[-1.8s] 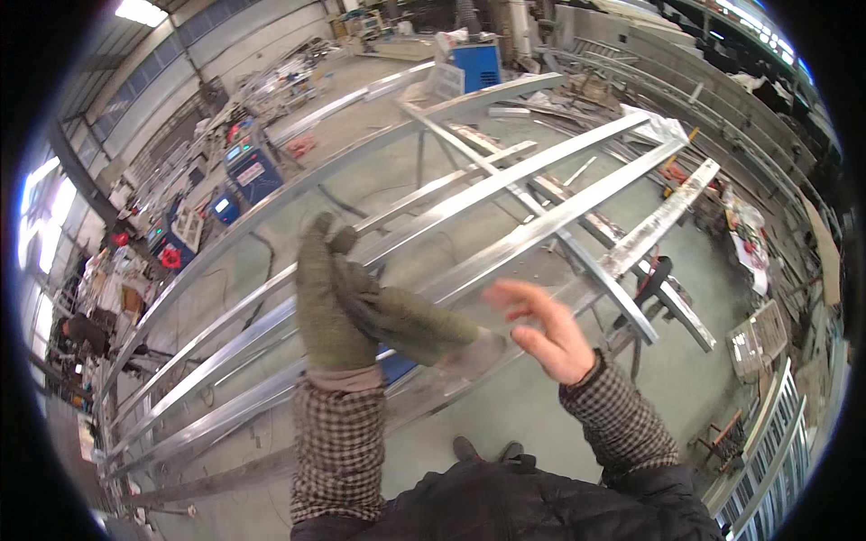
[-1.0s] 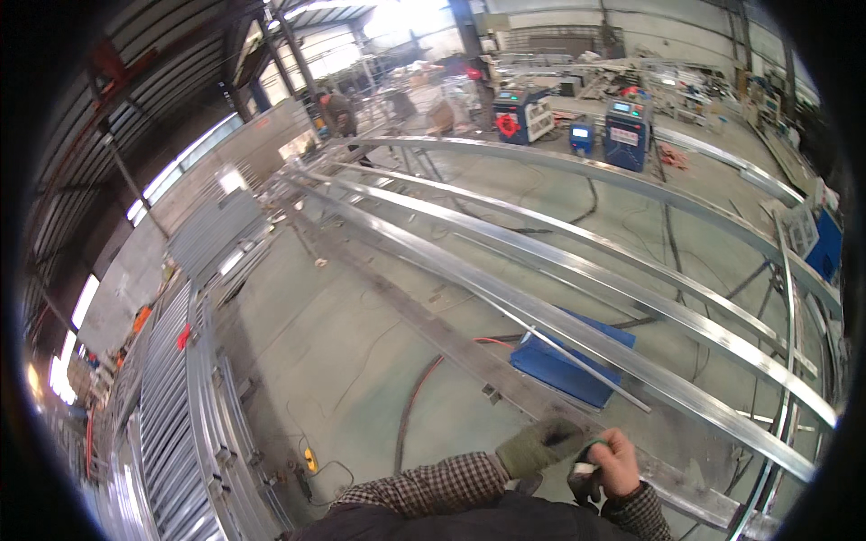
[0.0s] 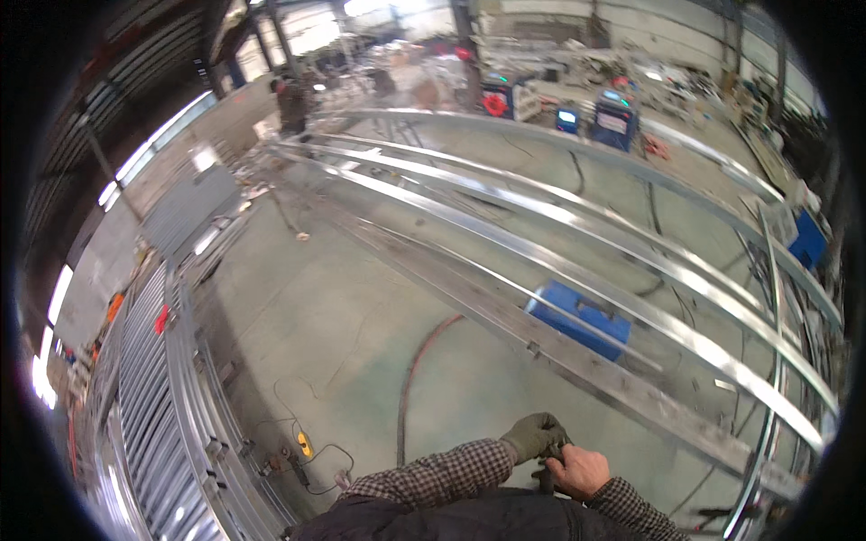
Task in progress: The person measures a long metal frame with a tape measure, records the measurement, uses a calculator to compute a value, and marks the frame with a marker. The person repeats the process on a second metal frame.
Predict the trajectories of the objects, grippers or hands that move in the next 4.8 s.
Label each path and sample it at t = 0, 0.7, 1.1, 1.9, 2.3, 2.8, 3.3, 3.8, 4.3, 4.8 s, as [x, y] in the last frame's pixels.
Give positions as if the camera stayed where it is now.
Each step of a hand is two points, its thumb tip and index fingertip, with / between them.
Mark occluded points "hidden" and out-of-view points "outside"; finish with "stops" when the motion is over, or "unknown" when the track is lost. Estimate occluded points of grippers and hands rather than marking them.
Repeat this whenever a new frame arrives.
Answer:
left hand: [561, 430]/[559, 433] outside outside unknown
right hand: [543, 470]/[557, 464] [655, 508]/[652, 491] outside unknown

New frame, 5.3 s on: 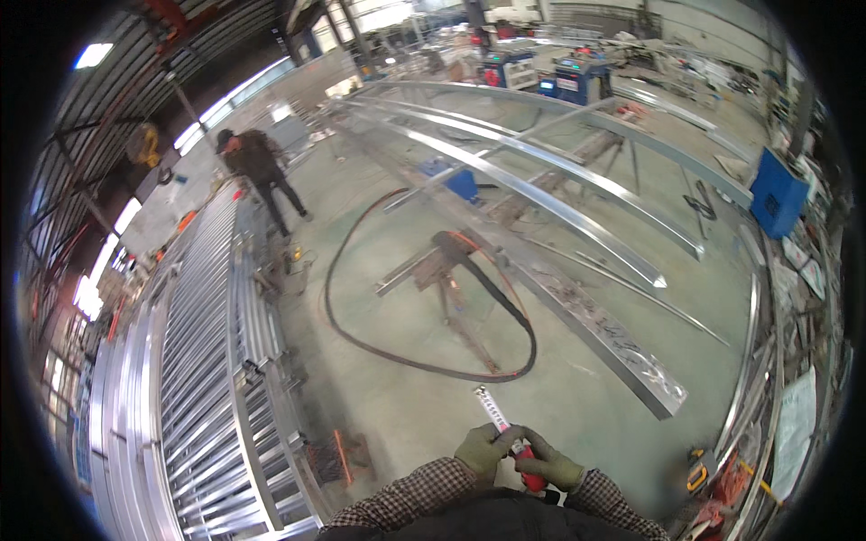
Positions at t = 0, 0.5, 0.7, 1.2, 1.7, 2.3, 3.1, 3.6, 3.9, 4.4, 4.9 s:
red tape measure: [529, 469] [465, 410] [444, 389] [404, 345] [348, 289] [340, 246] [333, 188] [333, 165] [332, 159] [317, 151] [312, 144]
left hand: [517, 430]/[518, 435] [324, 373]/[333, 375] [308, 356]/[315, 362] [326, 367]/[334, 375] [317, 421]/[318, 422] [292, 298]/[296, 306] [299, 247]/[302, 255] [309, 207]/[312, 214] [308, 199]/[311, 206] [314, 148]/[318, 155] [312, 145]/[313, 150]
right hand: [518, 462]/[521, 435] [526, 441]/[530, 445] [494, 412]/[497, 421] [403, 331]/[407, 343] [351, 280]/[351, 286] [344, 238]/[345, 243] [337, 184]/[337, 188] [337, 161]/[337, 165] [335, 157]/[334, 160] [317, 155]/[318, 157] [311, 145]/[312, 151]

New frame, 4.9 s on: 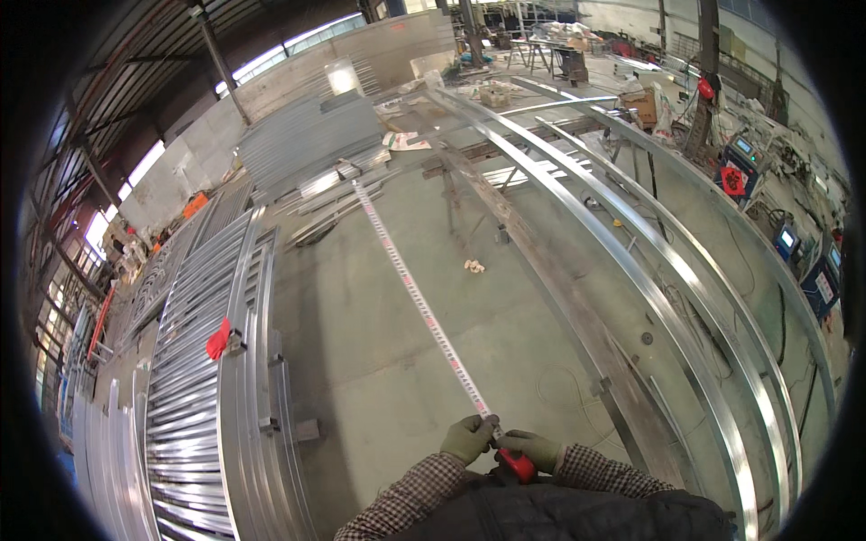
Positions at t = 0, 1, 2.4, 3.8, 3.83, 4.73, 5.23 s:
red tape measure: [517, 464] [626, 322] [589, 314] [507, 275] [505, 273] [524, 210] [504, 189]
left hand: [494, 419]/[492, 432] [568, 185]/[566, 187] [511, 235]/[533, 218] [506, 232]/[505, 245] [504, 230]/[503, 242] [453, 136]/[452, 144] [449, 132]/[450, 139]
right hand: [499, 440]/[493, 445] [622, 295]/[619, 308] [609, 293]/[603, 302] [504, 258]/[502, 264] [501, 256]/[500, 263] [526, 226]/[532, 239] [500, 194]/[510, 208]

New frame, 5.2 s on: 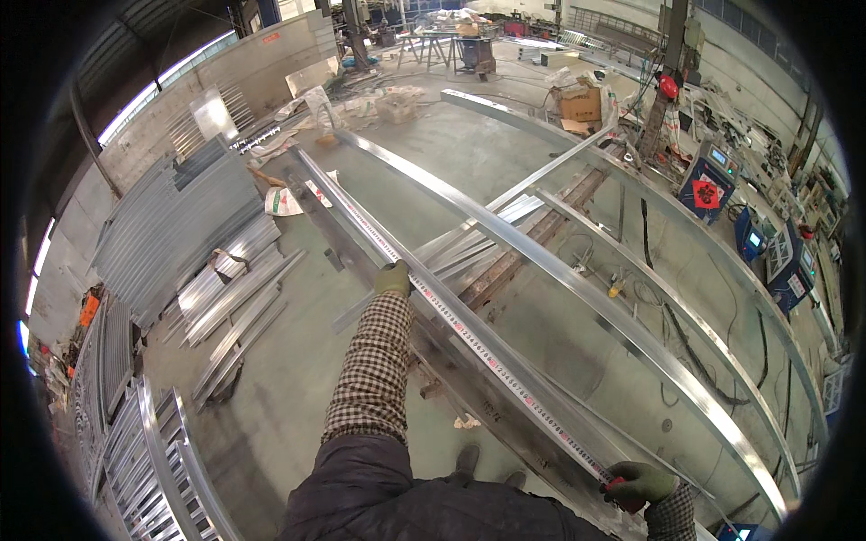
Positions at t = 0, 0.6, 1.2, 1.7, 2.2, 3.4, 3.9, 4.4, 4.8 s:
red tape measure: [621, 491] [592, 454] [583, 446] [584, 457] [616, 477] [696, 511] [733, 523] [747, 539] hidden
left hand: [402, 260]/[403, 268] [389, 245]/[388, 252] [382, 242]/[381, 251] [380, 245]/[366, 245] [593, 473]/[620, 443] [684, 519]/[695, 504] [721, 533]/[730, 519] outside/[745, 535] unknown
right hand: [608, 491]/[607, 479] [574, 448]/[575, 442] [562, 439]/[564, 433] [559, 441]/[563, 427] [597, 466]/[607, 441] outside outside outside outside

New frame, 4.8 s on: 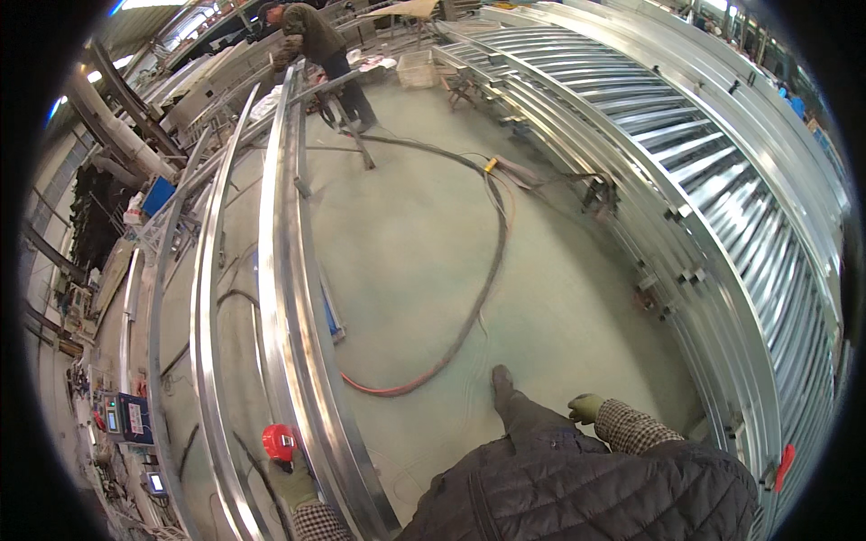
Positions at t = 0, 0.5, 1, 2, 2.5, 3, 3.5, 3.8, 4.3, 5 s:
red tape measure: [279, 442] [260, 365] [251, 264] [246, 215] [254, 168] hidden hidden hidden [249, 154] [251, 154]
left hand: [296, 453]/[284, 451] [273, 371]/[262, 374] [261, 268]/[250, 273] [256, 215]/[247, 221] [263, 165]/[255, 172] [284, 125]/[275, 128] [292, 112]/[283, 115] [288, 115]/[278, 117] [256, 153]/[247, 160] [268, 135]/[259, 139]
right hand: [570, 404]/[571, 406] [542, 288]/[545, 293] [496, 232]/[501, 241] [451, 160]/[456, 168] [438, 153]/[443, 162] [442, 149]/[446, 158] [439, 137]/[444, 146] [437, 131]/[440, 139] [431, 116]/[437, 124] [432, 116]/[436, 123]

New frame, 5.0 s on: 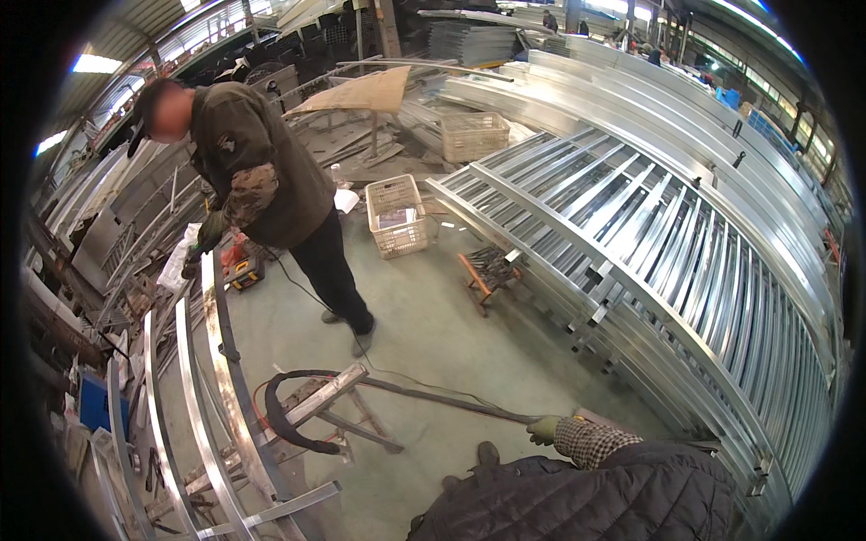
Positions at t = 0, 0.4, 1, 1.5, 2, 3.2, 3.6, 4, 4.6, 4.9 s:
red tape measure: outside outside outside [234, 531] [234, 530] [233, 532] [233, 533] [232, 534] outside outside
left hand: [251, 535]/[239, 537] outside outside [248, 535]/[232, 536] [247, 533]/[231, 537] [246, 535]/[232, 537] [243, 534]/[231, 537] [242, 535]/[234, 539] outside outside
right hand: [528, 431]/[530, 435] [534, 427]/[536, 431] [521, 428]/[525, 429] [523, 436]/[527, 439] [526, 439]/[529, 440] [526, 437]/[530, 442] [525, 437]/[530, 438] [532, 437]/[534, 439] [532, 414]/[535, 416] [504, 387]/[509, 390]

